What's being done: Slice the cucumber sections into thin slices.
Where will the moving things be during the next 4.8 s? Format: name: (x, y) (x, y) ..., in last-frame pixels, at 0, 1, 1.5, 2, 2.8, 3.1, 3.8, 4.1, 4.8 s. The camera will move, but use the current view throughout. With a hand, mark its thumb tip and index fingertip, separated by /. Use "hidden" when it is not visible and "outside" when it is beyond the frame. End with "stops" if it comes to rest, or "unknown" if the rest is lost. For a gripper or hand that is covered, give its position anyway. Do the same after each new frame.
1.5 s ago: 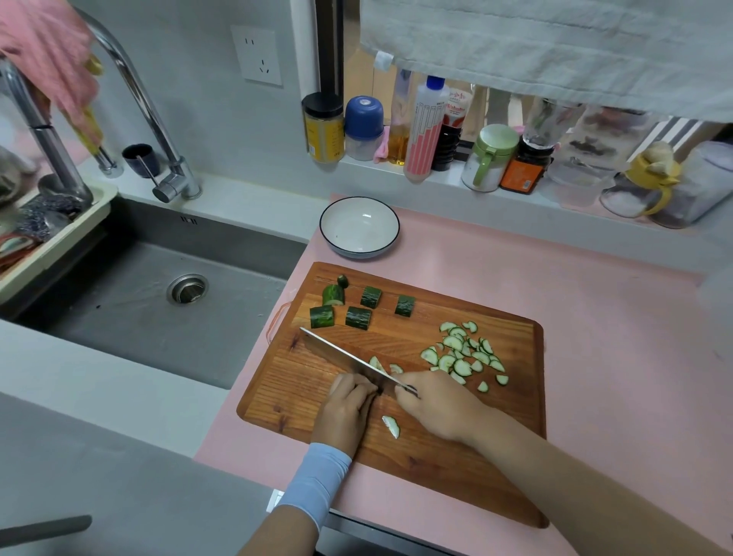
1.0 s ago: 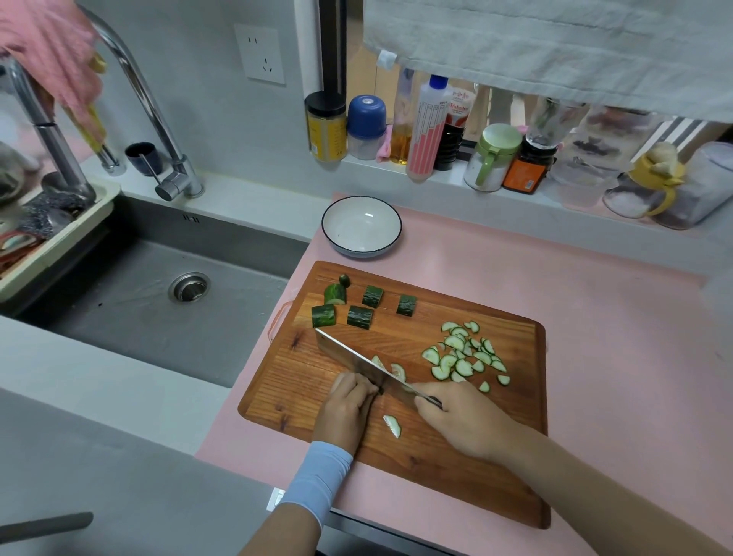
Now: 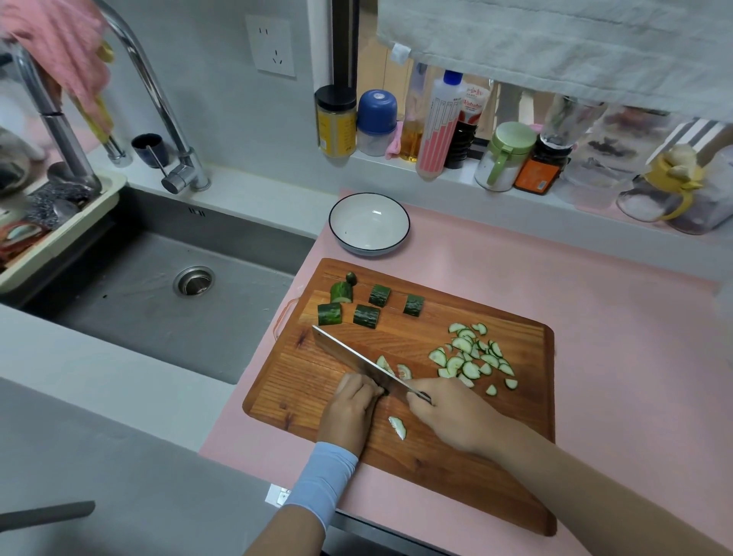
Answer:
steel cleaver with dark handle: (373, 371) (424, 385) (424, 407) (432, 403) (452, 374) (400, 432) (401, 456) (425, 424) (412, 471)
pile of thin cucumber slices: (471, 354) (471, 354) (471, 354) (471, 354) (471, 354) (471, 354) (471, 354) (456, 362) (460, 368)
left hand: (377, 386)/(378, 391) (377, 339)/(382, 330) (451, 363)/(443, 343) (434, 353)/(431, 346) (406, 382)/(403, 354) (310, 339)/(330, 334) (366, 454)/(364, 424) (369, 415)/(376, 396) (368, 469)/(368, 437)
right hand: (412, 394)/(431, 414) (447, 410)/(449, 378) (448, 426)/(453, 399) (451, 425)/(459, 403) (482, 406)/(473, 416) (435, 483)/(432, 446) (408, 506)/(412, 467) (436, 467)/(444, 431) (424, 525)/(430, 488)

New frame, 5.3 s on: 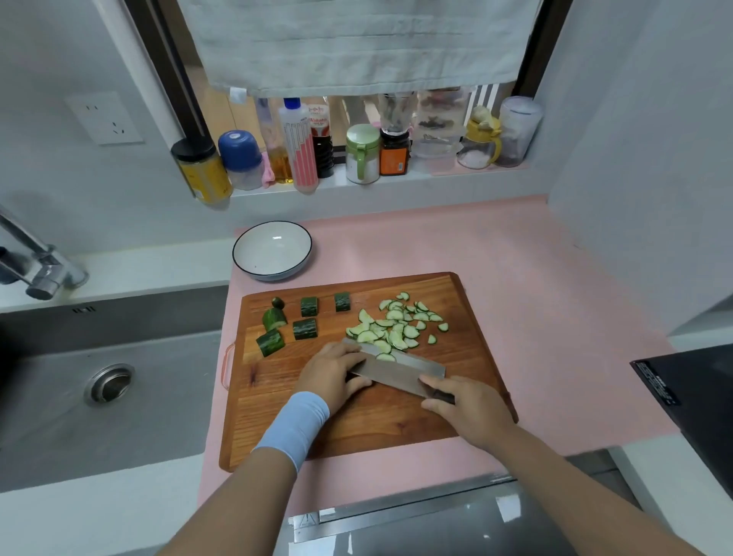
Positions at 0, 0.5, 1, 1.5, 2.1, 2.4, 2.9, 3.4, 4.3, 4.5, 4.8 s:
steel cleaver with dark handle: (401, 374) (417, 333) (432, 318) (430, 309) (400, 289) (412, 282) (435, 270) (422, 269) (357, 333) (357, 344) (350, 349)
dark green cucumber section: (342, 302) (342, 302) (342, 302) (342, 302) (342, 302) (342, 302) (342, 302) (345, 300) (346, 370) (349, 375) (351, 366)
pile of thin cucumber slices: (394, 327) (413, 305) (429, 291) (432, 286) (396, 288) (396, 288) (408, 298) (405, 305) stops
left hand: (369, 380)/(364, 353) (393, 328)/(383, 312) (391, 308)/(412, 314) (395, 297)/(416, 299) (305, 293)/(318, 279) (356, 283)/(369, 274) (382, 298)/(389, 284) (345, 300)/(353, 282) (354, 376)/(341, 366) (351, 378)/(343, 371) (353, 376)/(353, 375)
right hand: (423, 401)/(422, 373) (442, 351)/(437, 336) (447, 324)/(440, 311) (441, 318)/(435, 304) (427, 299)/(421, 299) (447, 289)/(446, 312) (467, 279)/(464, 299) (453, 278)/(441, 293) (380, 345)/(386, 366) (388, 358)/(392, 375) (391, 362)/(390, 377)

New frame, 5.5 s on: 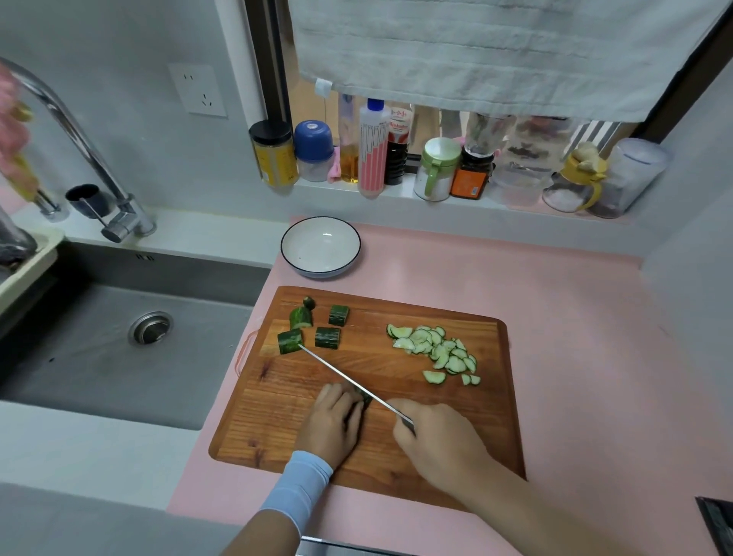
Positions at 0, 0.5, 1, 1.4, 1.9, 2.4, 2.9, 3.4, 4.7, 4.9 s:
steel cleaver with dark handle: (357, 386) (356, 381) (353, 387) (375, 402) (369, 399) (343, 382) (369, 402) (344, 383) (340, 384) (338, 391)
right hand: (397, 416)/(388, 407) (397, 412)/(395, 430) (390, 417)/(372, 404) (415, 432)/(395, 421) (411, 428)/(390, 420) (381, 407)/(366, 395) (410, 431)/(393, 420) (385, 411)/(370, 409) (378, 410)/(362, 400) (383, 419)/(365, 400)

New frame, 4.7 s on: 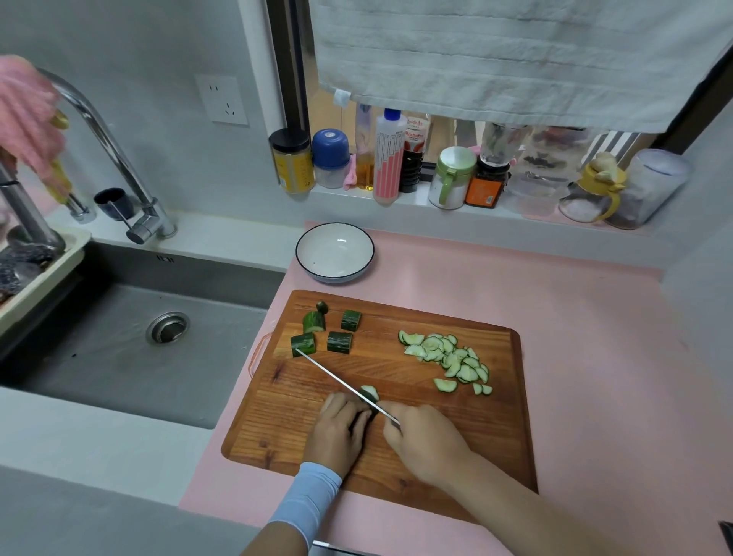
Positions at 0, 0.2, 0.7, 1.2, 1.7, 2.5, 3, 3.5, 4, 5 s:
steel cleaver with dark handle: (350, 389) (349, 395) (369, 404) (347, 390) (372, 410) (348, 395) (379, 414) (345, 391) (359, 398) (346, 389)
right hand: (388, 416)/(372, 405) (393, 425)/(376, 405) (413, 434)/(395, 433) (385, 418)/(371, 411) (416, 443)/(392, 427) (390, 421)/(378, 416) (421, 444)/(399, 442) (383, 420)/(373, 423) (402, 431)/(393, 441) (384, 421)/(375, 428)

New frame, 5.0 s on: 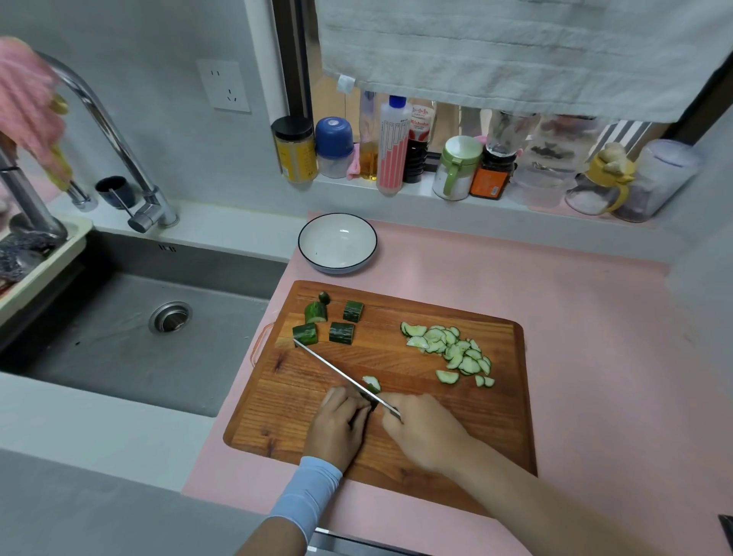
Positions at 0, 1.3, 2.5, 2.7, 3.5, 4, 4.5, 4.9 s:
steel cleaver with dark handle: (348, 379) (355, 382) (366, 389) (365, 390) (358, 385) (358, 381) (400, 362) (401, 402)
left hand: (367, 402)/(366, 406) (366, 401)/(368, 405) (363, 403)/(366, 406) (365, 404)/(366, 407) (364, 403)/(365, 408) (366, 400)/(366, 406) (327, 351)/(338, 343) (411, 386)/(403, 370)
right hand: (386, 411)/(377, 418) (400, 414)/(402, 434) (410, 420)/(421, 439) (410, 421)/(422, 443) (401, 416)/(401, 441) (398, 408)/(411, 427) (442, 389)/(422, 373) (440, 405)/(439, 390)

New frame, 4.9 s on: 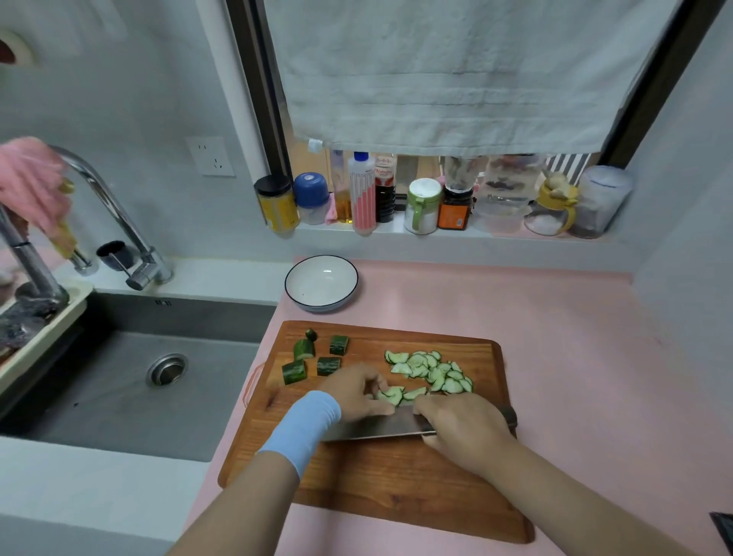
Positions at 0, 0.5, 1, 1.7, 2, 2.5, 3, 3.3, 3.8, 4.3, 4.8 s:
steel cleaver with dark handle: (384, 424) (384, 423) (389, 394) (387, 420) (379, 449) (407, 401) (417, 366) (410, 362) (395, 355) (364, 389) (350, 405)
dark green cucumber section: (329, 366) (329, 366) (329, 366) (329, 366) (329, 366) (329, 366) (329, 366) (329, 366) (333, 368) (346, 403) (352, 415)
left hand: (393, 409)/(385, 394) (396, 381)/(383, 380) (335, 416)/(333, 397) (313, 390)/(330, 376) (312, 391)/(332, 390) (342, 360)/(350, 353) (375, 421)/(375, 399) (384, 403)/(374, 400) (324, 373)/(341, 355) (349, 412)/(343, 394) (351, 426)/(350, 426)
right hand: (420, 424)/(419, 409) (416, 426)/(412, 408) (430, 415)/(430, 409) (418, 451)/(415, 418) (401, 496)/(402, 460) (433, 428)/(429, 409) (444, 386)/(439, 406) (440, 385)/(428, 386) (423, 377)/(413, 382) (391, 409)/(384, 413) (381, 427)/(371, 433)

